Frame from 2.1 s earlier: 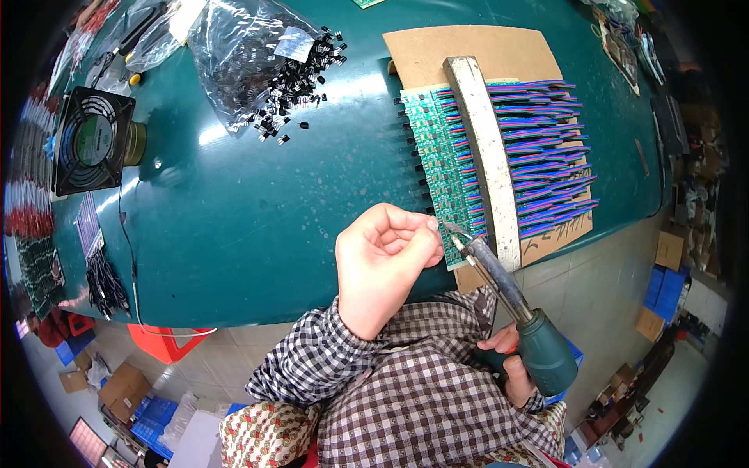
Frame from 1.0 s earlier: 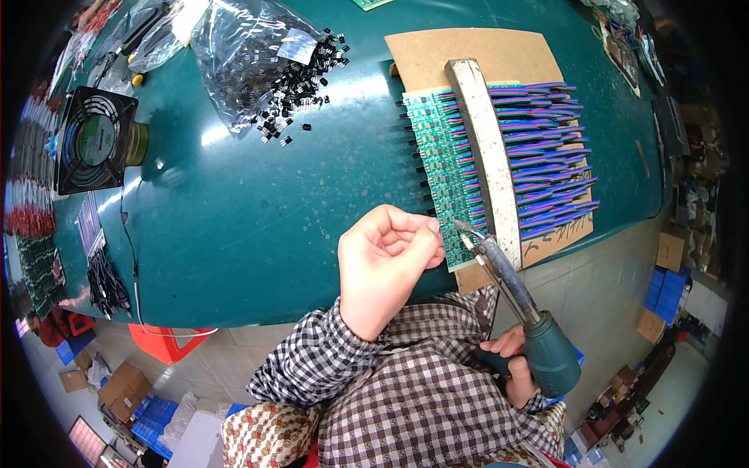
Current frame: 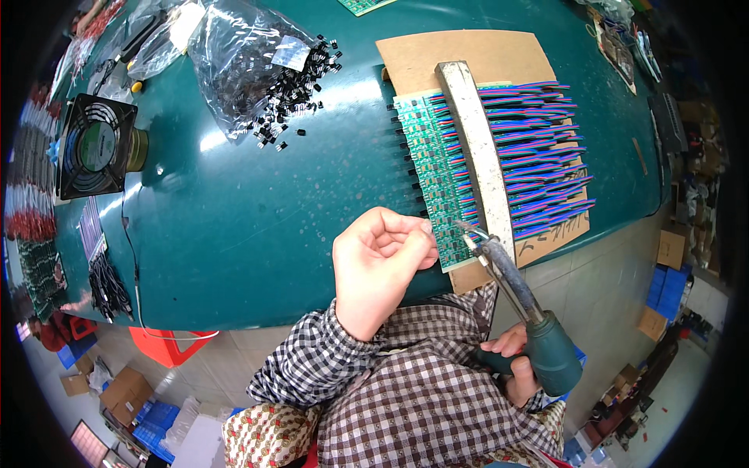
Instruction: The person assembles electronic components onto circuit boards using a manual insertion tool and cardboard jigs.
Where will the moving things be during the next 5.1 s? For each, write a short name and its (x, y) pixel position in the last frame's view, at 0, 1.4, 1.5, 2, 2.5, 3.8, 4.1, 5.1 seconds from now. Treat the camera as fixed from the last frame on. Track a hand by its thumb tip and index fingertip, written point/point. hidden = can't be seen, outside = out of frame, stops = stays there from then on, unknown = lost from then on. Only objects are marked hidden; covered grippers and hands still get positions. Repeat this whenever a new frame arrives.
green soldering gun: (542, 331) (618, 274) (613, 272) (546, 265) (554, 276) (532, 334) (527, 331) (530, 338)
left hand: (423, 228)/(420, 229) (293, 131)/(283, 131) (292, 133)/(284, 133) (464, 314)/(462, 294) (461, 319)/(473, 288) (425, 242)/(422, 245) stops
right hand: (521, 364)/(509, 342) (612, 306)/(595, 266) (605, 306)/(585, 265) (489, 310)/(506, 276) (491, 321)/(515, 298) (503, 364)/(509, 338) (495, 363)/(500, 345) (498, 367)/(505, 347)

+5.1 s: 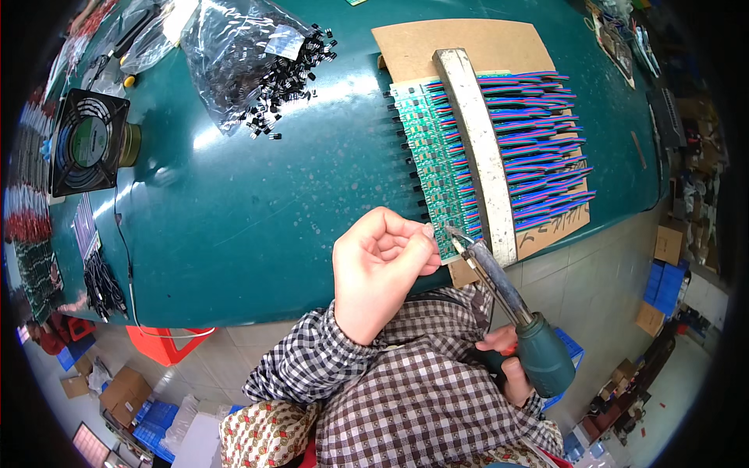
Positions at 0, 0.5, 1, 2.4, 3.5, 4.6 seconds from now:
green soldering gun: (532, 332) (529, 329) (534, 336) (557, 312) (547, 273) (541, 335)
right hand: (500, 362)/(507, 341) (495, 357)/(500, 345) (496, 361)/(502, 351) (530, 345)/(524, 324) (486, 319)/(509, 288) (511, 367)/(513, 334)

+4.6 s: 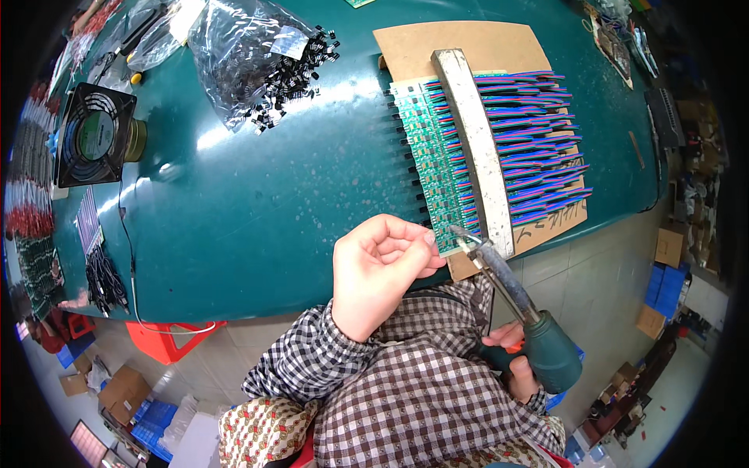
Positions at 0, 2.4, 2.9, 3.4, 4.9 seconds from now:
green soldering gun: (540, 330) (527, 333) (534, 335) (554, 305) (557, 268)
right hand: (509, 362)/(512, 330) (495, 361)/(500, 344) (514, 363)/(504, 344) (531, 339)/(519, 318) (493, 301)/(520, 275)

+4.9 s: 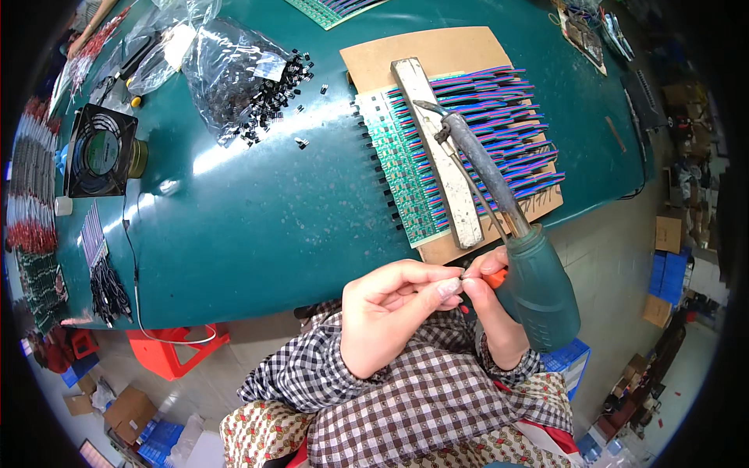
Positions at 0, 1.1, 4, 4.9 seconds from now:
green soldering gun: (528, 249) (532, 311) (519, 333) (574, 289)
small black electronic component: (461, 277) hidden hidden (406, 238)
left hand: (444, 287)/(450, 268) (404, 239)/(403, 244) (402, 238)/(401, 243) (390, 232)/(383, 215)
right hand: (468, 287)/(489, 258) (514, 344)/(501, 315) (496, 360)/(490, 343) (562, 314)/(547, 289)

